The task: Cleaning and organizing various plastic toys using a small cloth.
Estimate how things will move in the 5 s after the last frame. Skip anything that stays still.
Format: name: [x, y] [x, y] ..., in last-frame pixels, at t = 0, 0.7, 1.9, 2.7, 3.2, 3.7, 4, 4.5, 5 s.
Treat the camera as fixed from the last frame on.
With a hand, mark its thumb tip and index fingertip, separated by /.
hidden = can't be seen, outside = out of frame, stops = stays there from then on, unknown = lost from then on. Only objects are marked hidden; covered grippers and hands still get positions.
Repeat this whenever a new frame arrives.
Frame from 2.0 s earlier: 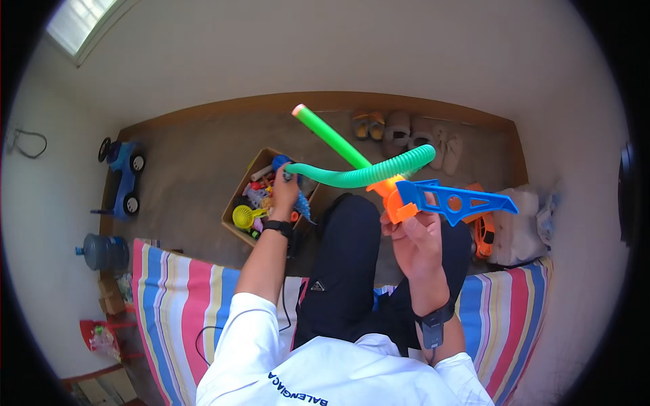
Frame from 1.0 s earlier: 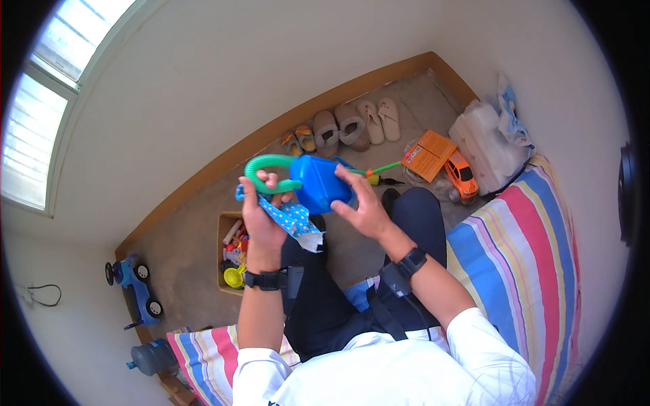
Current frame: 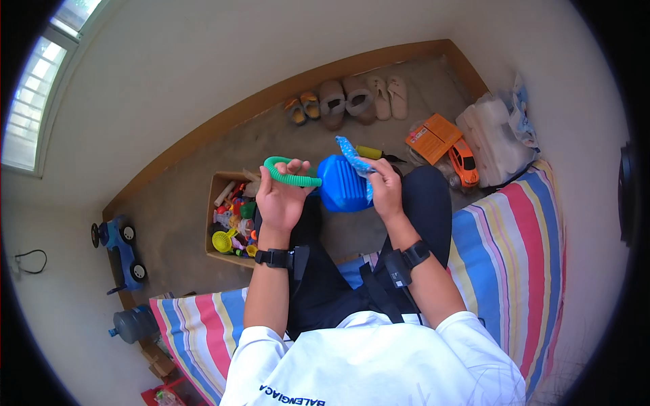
toy rocket launcher with blue pump and green hose: [333, 183] [324, 184] [328, 185] [333, 184] [414, 106] [469, 148] [454, 149] [436, 149] [408, 154]
blue polka-dot cloth: [354, 160] [327, 154] [355, 159] [401, 139] [436, 124] [478, 162] [464, 165] [442, 170] [409, 136]
left hand: [262, 166]/[284, 175] [267, 165]/[288, 176] [252, 170]/[270, 174] [339, 194]/[342, 175] [330, 189]/[336, 183] [280, 172]/[291, 166] [226, 224]/[225, 220] [256, 227]/[251, 207] [272, 211]/[233, 186]
right hand: [369, 172]/[359, 160] [341, 189]/[332, 173] [365, 167]/[368, 177] [331, 201]/[332, 184] [434, 105]/[432, 98] [477, 149]/[479, 146] [456, 169]/[459, 173] [431, 175]/[443, 166] [415, 125]/[412, 125]

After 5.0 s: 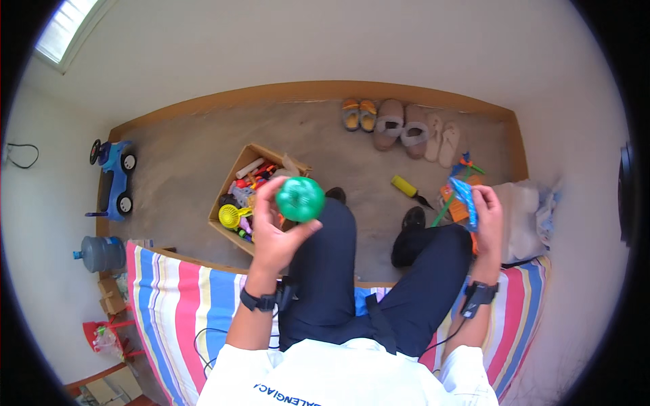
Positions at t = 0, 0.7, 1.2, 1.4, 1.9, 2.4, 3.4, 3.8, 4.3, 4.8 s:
blue polka-dot cloth: [464, 198] [390, 255] [399, 254] [408, 254] [401, 246] [403, 239] [395, 242] [390, 243] [396, 244] [395, 253]
green toy bell pepper: [300, 199] [379, 224] [387, 234] [390, 239] [391, 225] [388, 227] [385, 229] [384, 228] [388, 229] [387, 222]
left hand: [321, 224]/[286, 180] [384, 248]/[374, 207] [386, 262]/[385, 216] [387, 270]/[393, 224] [387, 249]/[383, 213] [375, 227]/[372, 222] [379, 239]/[379, 231] [377, 237]/[379, 229] [377, 237]/[381, 229] [368, 226]/[369, 217]
right hand: [474, 192]/[471, 189] [392, 241]/[397, 214] [415, 225]/[391, 214] [409, 220]/[383, 220] [421, 220]/[406, 211] [402, 234]/[410, 211] [399, 226]/[396, 215] [400, 225]/[397, 211] [414, 218]/[401, 213] [418, 222]/[401, 209]

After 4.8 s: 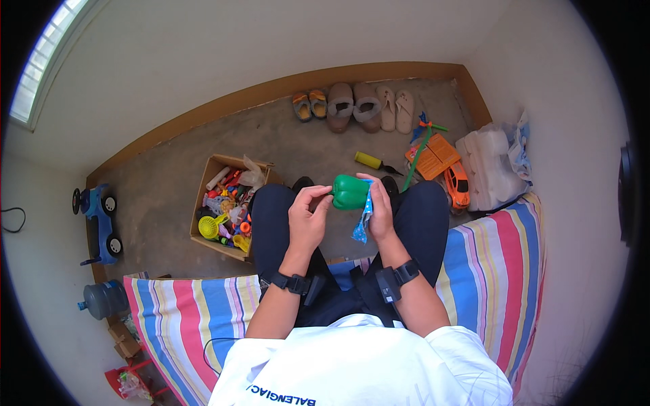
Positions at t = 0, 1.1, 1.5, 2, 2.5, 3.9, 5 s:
blue polka-dot cloth: [364, 218] [367, 203] [365, 205] [362, 206] [367, 200] [364, 201] [359, 210]
right hand: [377, 183]/[359, 176] [372, 192]/[365, 171] [369, 191]/[363, 171] [365, 190]/[359, 171] [360, 196]/[364, 172] [371, 190]/[360, 168] [358, 203]/[353, 175]

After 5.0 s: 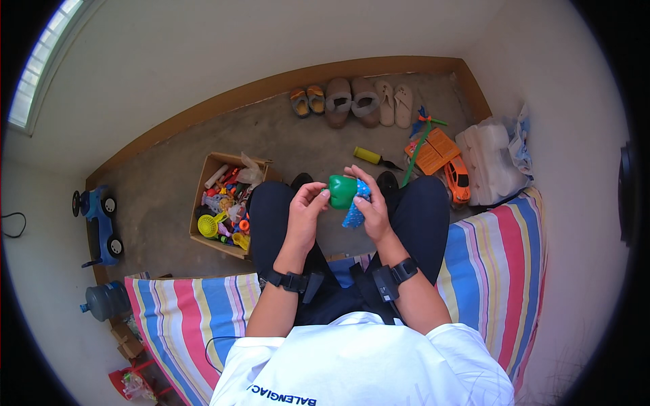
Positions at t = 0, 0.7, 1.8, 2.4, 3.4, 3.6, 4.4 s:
blue polka-dot cloth: [357, 206] [348, 205] [340, 206] [340, 205] [345, 217] [359, 219] [382, 226]
green toy bell pepper: [342, 191] [336, 188] [325, 190] [324, 190] [342, 192] [340, 198] [339, 224]
left hand: [326, 192]/[324, 185] [317, 188]/[320, 180] [311, 190]/[311, 181] [307, 187]/[311, 181] [343, 205]/[347, 193] [335, 204]/[339, 194] [335, 227]/[340, 213]
right hand: [357, 200]/[352, 171] [347, 205]/[347, 174] [333, 214]/[333, 186] [332, 214]/[335, 184] [349, 198]/[347, 173] [361, 183]/[341, 179] [362, 236]/[353, 193]

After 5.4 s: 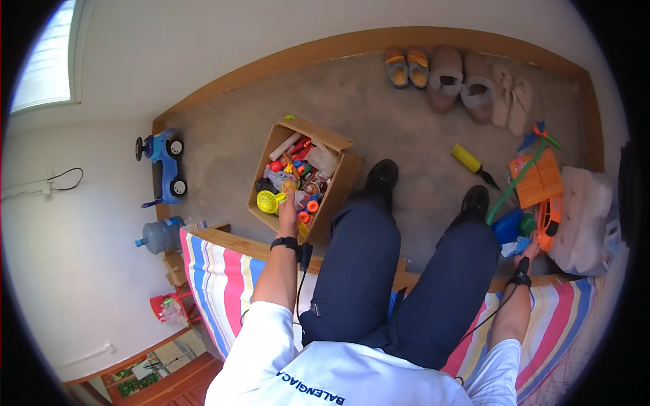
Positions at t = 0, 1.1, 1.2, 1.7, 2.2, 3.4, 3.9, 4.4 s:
blue polka-dot cloth: [521, 246] [446, 284] [451, 285] [440, 287] [442, 289] [436, 264] [437, 257] [429, 252]
small blonde doll: [289, 190] [400, 229] [409, 228] [406, 231] [406, 234] [413, 243] [409, 231] [408, 230]
left hand: [291, 191]/[299, 197] [400, 246]/[401, 220] [407, 243]/[401, 219] [408, 251]/[397, 224] [400, 249]/[395, 230] [405, 252]/[397, 247] [404, 245]/[395, 238] [403, 245]/[394, 237]
right hand: [535, 229]/[532, 230] [450, 271]/[468, 247] [452, 274]/[468, 251] [438, 275]/[449, 254] [447, 275]/[459, 262] [437, 262]/[455, 236] [447, 254]/[470, 221] [440, 247]/[450, 238]

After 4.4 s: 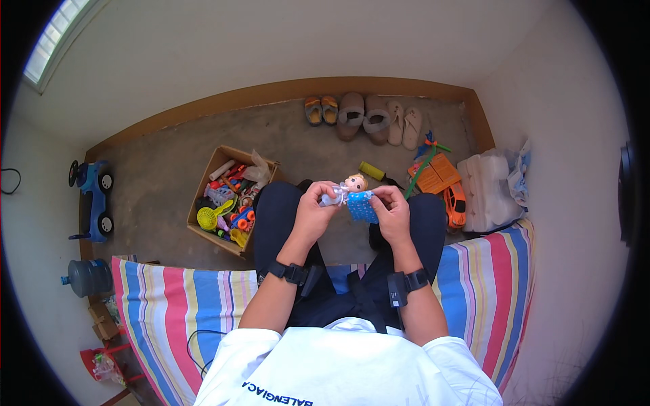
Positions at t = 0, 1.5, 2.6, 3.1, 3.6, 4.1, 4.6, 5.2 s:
blue polka-dot cloth: [363, 206] [352, 223] [361, 223] [346, 219] [346, 210] [343, 210] [343, 220] [363, 218]
small blonde doll: [343, 191] [334, 184] [348, 203] [343, 197] [341, 193] [331, 183] [330, 185] [348, 206]
left hand: [341, 206]/[334, 197] [331, 198]/[330, 183] [349, 213]/[349, 204] [342, 205]/[344, 198] [340, 199]/[341, 193] [330, 192]/[330, 185] [328, 187]/[322, 181] [354, 214]/[353, 211]
right hand: [370, 198]/[375, 191] [365, 220]/[369, 213] [367, 206]/[369, 200] [357, 218]/[360, 208] [353, 222]/[355, 209] [357, 222]/[355, 213] [362, 219]/[354, 214] [368, 200]/[367, 188]

